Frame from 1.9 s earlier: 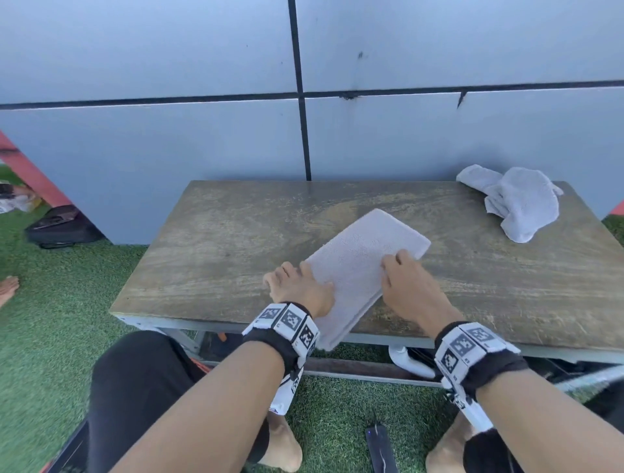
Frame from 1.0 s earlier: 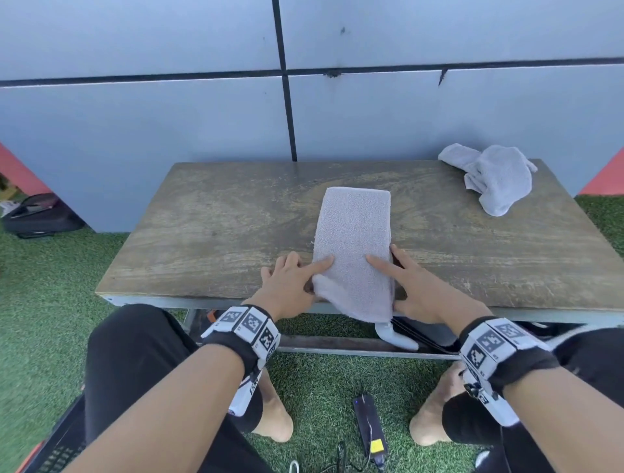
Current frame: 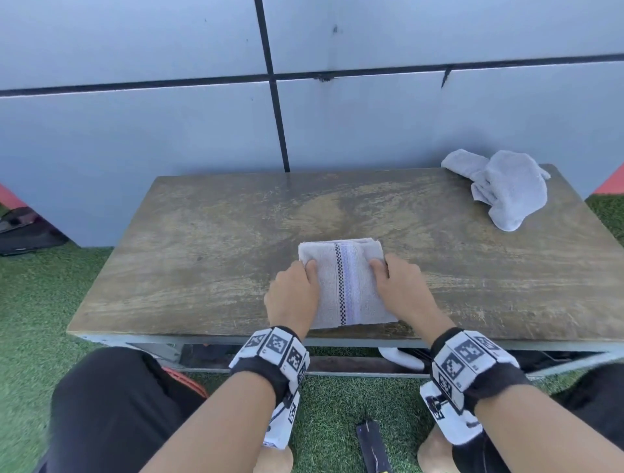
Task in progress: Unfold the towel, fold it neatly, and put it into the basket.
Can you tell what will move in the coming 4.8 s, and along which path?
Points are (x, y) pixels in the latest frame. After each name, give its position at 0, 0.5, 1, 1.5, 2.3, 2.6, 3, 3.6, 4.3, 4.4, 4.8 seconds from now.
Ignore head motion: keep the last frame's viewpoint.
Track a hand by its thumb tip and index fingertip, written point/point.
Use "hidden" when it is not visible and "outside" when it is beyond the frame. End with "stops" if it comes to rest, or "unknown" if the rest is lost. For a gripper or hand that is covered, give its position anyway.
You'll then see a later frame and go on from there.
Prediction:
light gray towel with checkered stripe: (343, 283) (345, 280) (344, 285) (333, 274) (337, 282) (337, 282) (337, 282) (282, 252) outside outside (123, 449)
left hand: (312, 258)/(308, 285) (306, 251)/(307, 281) (311, 263)/(288, 257) (332, 282)/(320, 257) (319, 278)/(309, 249) (313, 281)/(297, 252) (317, 280)/(292, 264) (253, 249)/(246, 256) outside outside outside/(103, 470)
right hand: (374, 258)/(381, 279) (374, 252)/(383, 272) (357, 270)/(357, 253) (339, 273)/(334, 250) (350, 268)/(354, 241) (367, 269)/(371, 242) (367, 273)/(379, 248) (314, 253)/(315, 223) outside (39, 464)/(49, 399) (129, 431)/(123, 413)

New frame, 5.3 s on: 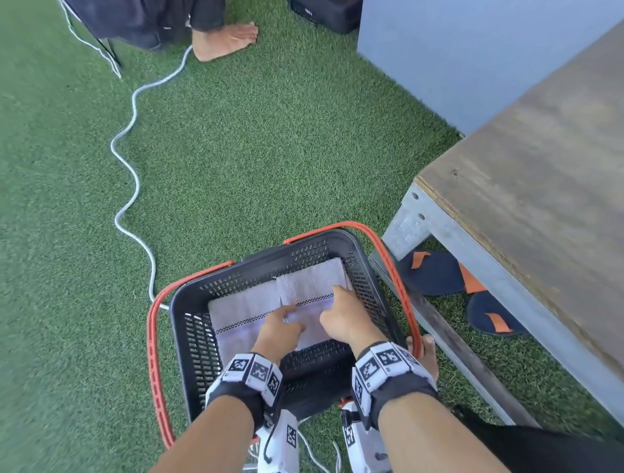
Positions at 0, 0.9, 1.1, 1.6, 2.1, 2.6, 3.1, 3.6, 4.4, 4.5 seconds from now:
left hand: (301, 325)/(298, 307) outside unknown

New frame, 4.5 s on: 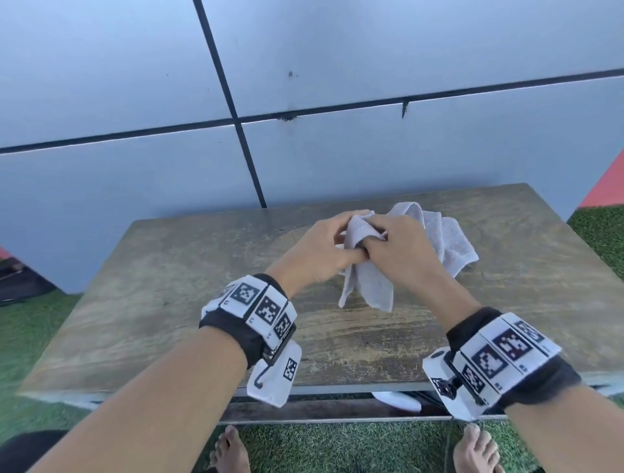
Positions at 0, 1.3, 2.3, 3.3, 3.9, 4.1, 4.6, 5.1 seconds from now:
light gray towel with checkered stripe: (411, 242) (369, 268) (339, 298) (301, 130) (307, 172) (309, 203) (307, 223) (307, 297)
left hand: (363, 252)/(375, 218) (308, 254)/(302, 259) (337, 276)/(319, 294) (232, 89)/(238, 97) (231, 169)/(227, 176) (223, 219)/(226, 224) (203, 234)/(206, 247) (204, 318)/(218, 326)
right hand: (364, 235)/(355, 245) (377, 307)/(377, 317) (358, 278)/(370, 294) (371, 63)/(370, 69) (382, 146)/(384, 155) (391, 190)/(391, 197) (424, 211)/(424, 227) (421, 311)/(422, 328)

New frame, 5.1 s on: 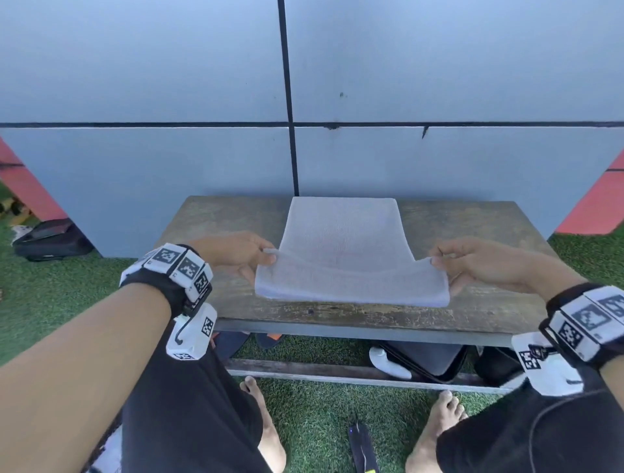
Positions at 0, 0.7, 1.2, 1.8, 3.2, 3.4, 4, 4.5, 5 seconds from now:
light gray towel with checkered stripe: (348, 256) (343, 257) (345, 242) (345, 249) (350, 256) (350, 256) (351, 254) (349, 230) (349, 138)
left hand: (276, 260)/(283, 268) (279, 222)/(283, 229) (292, 191)/(291, 198) (298, 208)/(292, 207) (301, 270)/(293, 274) (306, 271)/(304, 272) (305, 264)/(301, 266) (291, 193)/(285, 201) (277, 82)/(276, 85)
right hand: (431, 265)/(430, 277) (402, 219)/(404, 231) (397, 192)/(398, 197) (391, 206)/(390, 207) (407, 258)/(408, 267) (407, 260)/(410, 271) (413, 254)/(409, 260) (425, 198)/(425, 201) (435, 71)/(433, 76)

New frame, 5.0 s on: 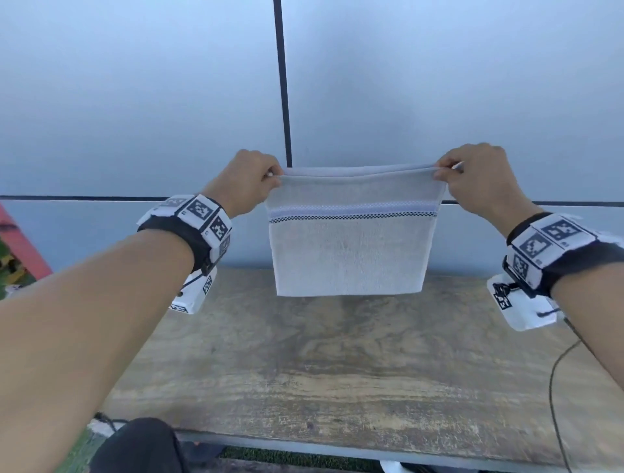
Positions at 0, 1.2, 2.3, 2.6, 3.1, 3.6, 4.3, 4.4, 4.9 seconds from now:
light gray towel with checkered stripe: (352, 231) (347, 341) (344, 311) (348, 320) (341, 359) stops
left hand: (277, 178)/(276, 180) (284, 314)/(271, 328) (288, 284)/(285, 274) (271, 335)/(277, 326) (277, 373)/(261, 382) (270, 365)/(260, 359) (319, 352)/(316, 327) (310, 351)/(305, 326) (312, 353)/(293, 336)
right hand: (438, 170)/(437, 172) (403, 310)/(407, 317) (408, 290)/(410, 291) (430, 349)/(422, 339) (414, 374)/(426, 388) (421, 386)/(435, 388) (360, 357)/(365, 330) (365, 356)/(372, 330) (363, 372)/(368, 381)

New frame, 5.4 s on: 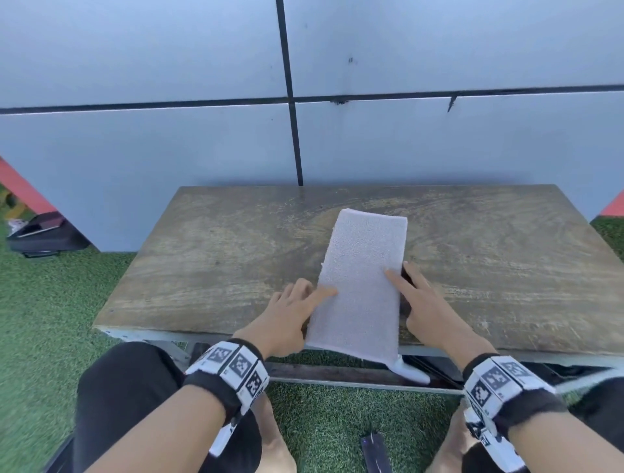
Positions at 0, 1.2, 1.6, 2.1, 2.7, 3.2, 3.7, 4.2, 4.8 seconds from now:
light gray towel with checkered stripe: (361, 285) (356, 285) (357, 282) (355, 278) (353, 272) (351, 274) (362, 278) (229, 219) (17, 457)
left hand: (293, 331)/(336, 293) (337, 278)/(324, 296) (335, 262)/(321, 285) (330, 250)/(320, 271) (337, 271)/(329, 247) (340, 276)/(322, 251) (343, 275)/(336, 266) (182, 221)/(177, 205) outside
right hand: (412, 314)/(387, 270) (379, 271)/(395, 290) (387, 265)/(393, 280) (383, 262)/(397, 258) (377, 274)/(387, 265) (366, 268)/(377, 242) (371, 288)/(386, 272) (272, 225)/(274, 188) (38, 433)/(37, 376)

